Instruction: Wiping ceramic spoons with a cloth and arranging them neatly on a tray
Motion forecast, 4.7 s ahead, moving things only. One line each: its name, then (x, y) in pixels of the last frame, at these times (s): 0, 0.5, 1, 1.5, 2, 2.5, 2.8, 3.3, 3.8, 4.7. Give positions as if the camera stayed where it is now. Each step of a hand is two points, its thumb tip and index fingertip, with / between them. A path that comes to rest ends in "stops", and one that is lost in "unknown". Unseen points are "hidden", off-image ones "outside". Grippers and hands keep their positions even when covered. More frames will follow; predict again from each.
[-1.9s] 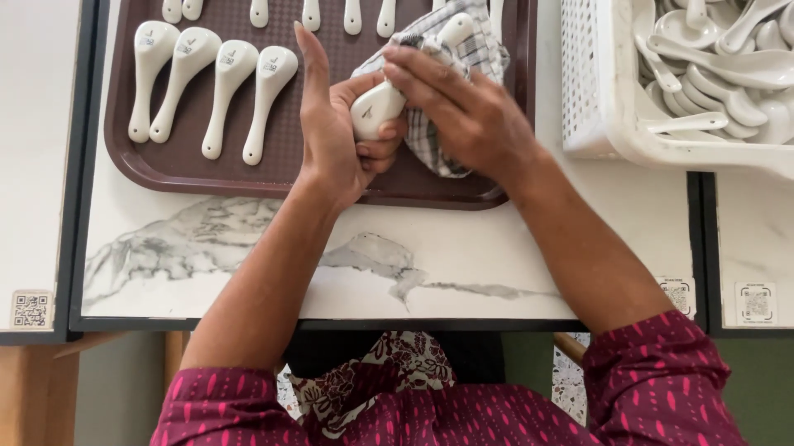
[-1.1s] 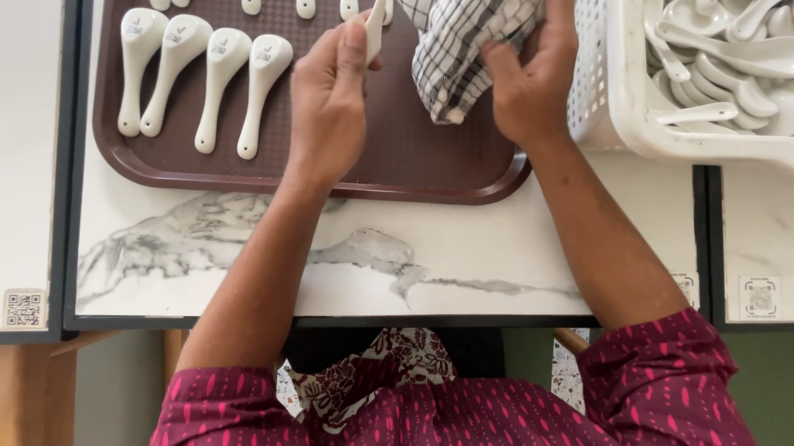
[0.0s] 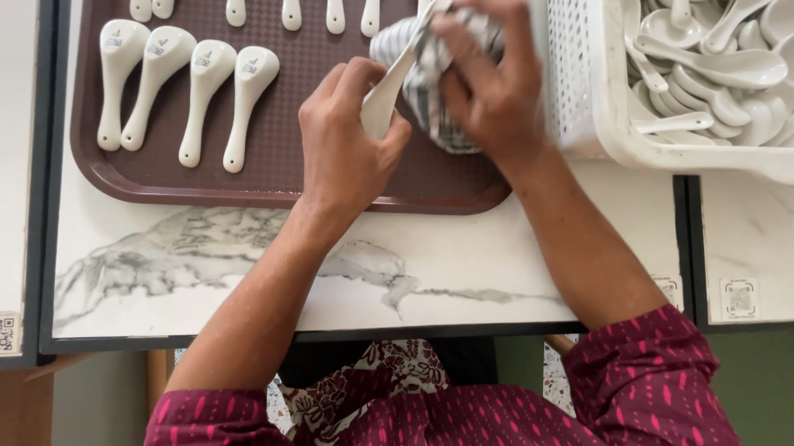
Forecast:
white ceramic soup spoon: (397, 74) (398, 77) (397, 78) (402, 78) (401, 77) (395, 76) (389, 67) (395, 49) (281, 30) (397, 65)
checkered white cloth: (440, 74) (448, 63) (460, 62) (461, 62) (452, 58) (456, 46) (445, 58) (446, 78) (439, 95) (452, 80)
left hand: (392, 113)/(384, 91) (408, 110)/(391, 97) (408, 109)/(393, 99) (411, 112)/(393, 96) (411, 109)/(389, 96) (409, 102)/(389, 95) (397, 108)/(391, 69) (406, 67)/(369, 31) (285, 39)/(232, 1) (423, 91)/(386, 29)
right hand: (446, 45)/(441, 12) (439, 48)/(433, 15) (418, 73)/(415, 37) (417, 73)/(422, 39) (418, 76)/(420, 52) (416, 80)/(409, 60) (417, 88)/(390, 76) (440, 67)/(430, 41) (475, 69)/(449, 25) (406, 82)/(415, 36)

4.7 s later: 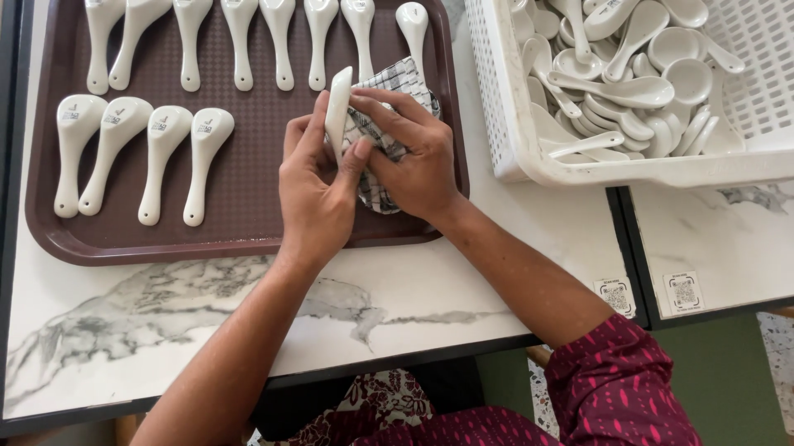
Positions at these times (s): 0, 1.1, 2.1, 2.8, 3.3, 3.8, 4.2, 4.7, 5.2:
white ceramic soup spoon: (337, 121) (332, 118) (334, 122) (340, 114) (346, 107) (345, 107) (345, 118) (352, 130) (345, 109)
checkered white cloth: (387, 130) (393, 125) (397, 107) (389, 122) (389, 125) (409, 112) (405, 120) (411, 115) (394, 124)
left hand: (363, 142)/(324, 92) (328, 133)/(328, 93) (332, 121)/(345, 147) (328, 111)/(337, 161) (341, 114)/(363, 149) (340, 114)/(339, 105) (342, 121)/(354, 139) (344, 122)/(349, 128) (340, 122)/(347, 116)
right hand: (348, 135)/(348, 98) (354, 130)/(352, 92) (346, 135)/(341, 110) (353, 98)/(358, 75) (360, 99)/(373, 75) (348, 122)/(360, 90) (368, 110)/(367, 86) (374, 116)/(365, 102) (370, 103)/(407, 87)

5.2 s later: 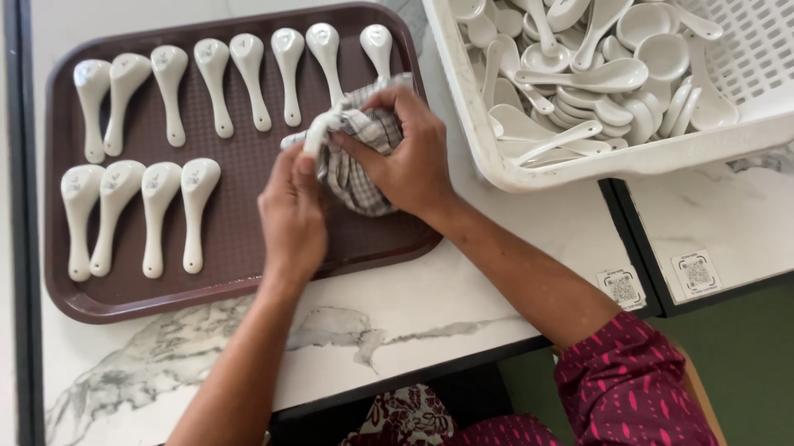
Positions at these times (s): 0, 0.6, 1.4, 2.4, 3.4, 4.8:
white ceramic soup spoon: (314, 142) (342, 147) (302, 158) stops
checkered white cloth: (360, 151) (366, 183) (351, 154) (360, 164) (359, 151) (362, 149)
left hand: (308, 158)/(320, 147) (345, 171)/(322, 132) (285, 155)/(316, 180) (285, 162)/(311, 203) (293, 162)/(329, 203) (294, 163)/(329, 193)
right hand: (332, 135)/(367, 114) (343, 139)/(333, 130) (336, 135)/(341, 107) (316, 194)/(308, 174) (316, 149)/(323, 122) (318, 172)/(316, 162)

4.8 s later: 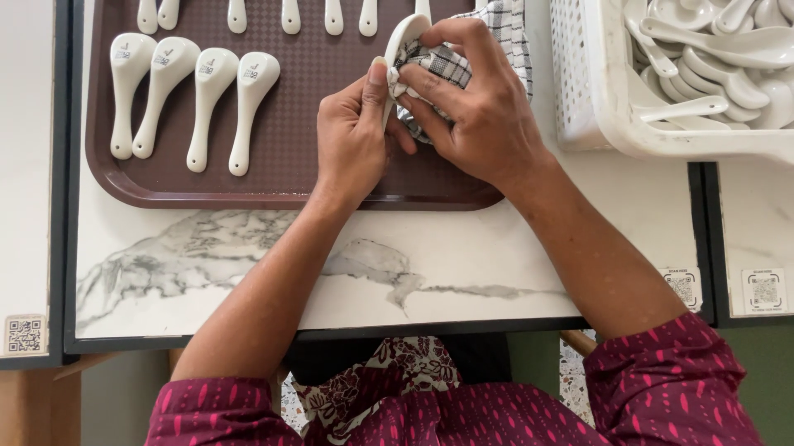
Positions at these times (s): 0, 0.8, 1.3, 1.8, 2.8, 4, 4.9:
white ceramic soup spoon: (395, 64) (412, 65) (414, 62) (428, 71) (391, 63) (408, 75) (404, 64)
checkered white cloth: (462, 68) (438, 106) (446, 90) (480, 64) (468, 66) (451, 84) (453, 79)
left hand: (381, 67)/(405, 115) (398, 88)/(399, 41) (406, 89)/(414, 47) (416, 88)/(438, 72) (373, 66)/(388, 111) (399, 95)/(394, 100) (389, 79)/(398, 104)
right hand: (404, 86)/(405, 73) (419, 74)/(433, 43) (425, 70)/(439, 40) (433, 79)/(443, 29) (459, 37)/outside (417, 68)/(417, 31) (423, 56)/(425, 34)

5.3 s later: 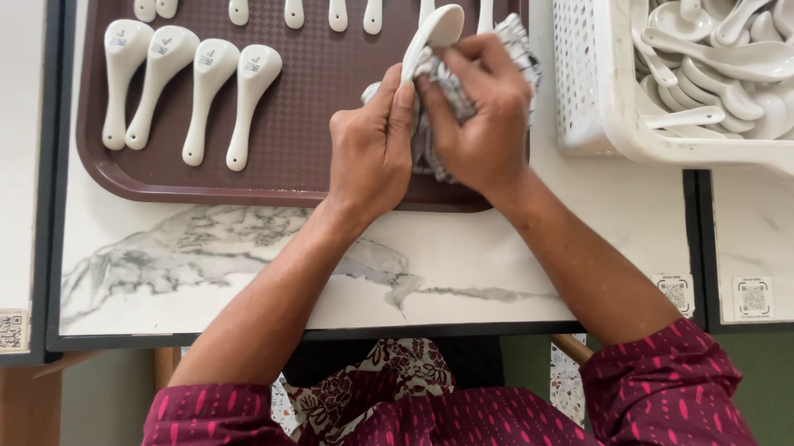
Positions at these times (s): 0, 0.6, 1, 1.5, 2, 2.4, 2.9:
white ceramic soup spoon: (416, 56) (402, 34) (387, 44) (368, 30) (374, 33) (366, 16) (402, 46)
checkered white cloth: (457, 97) (431, 103) (443, 92) (460, 84) (462, 85) (452, 103) (483, 50)
left hand: (406, 90)/(420, 71) (359, 74)/(398, 36) (345, 55)/(406, 37) (351, 52)/(385, 34) (362, 53)/(377, 25) (374, 54)/(365, 15) (410, 84)/(407, 62)
right hand: (421, 73)/(429, 48) (404, 68)/(410, 40) (380, 73)/(394, 43) (368, 121)/(372, 106) (376, 140)/(366, 126) (456, 54)/(454, 28) (523, 12)/outside

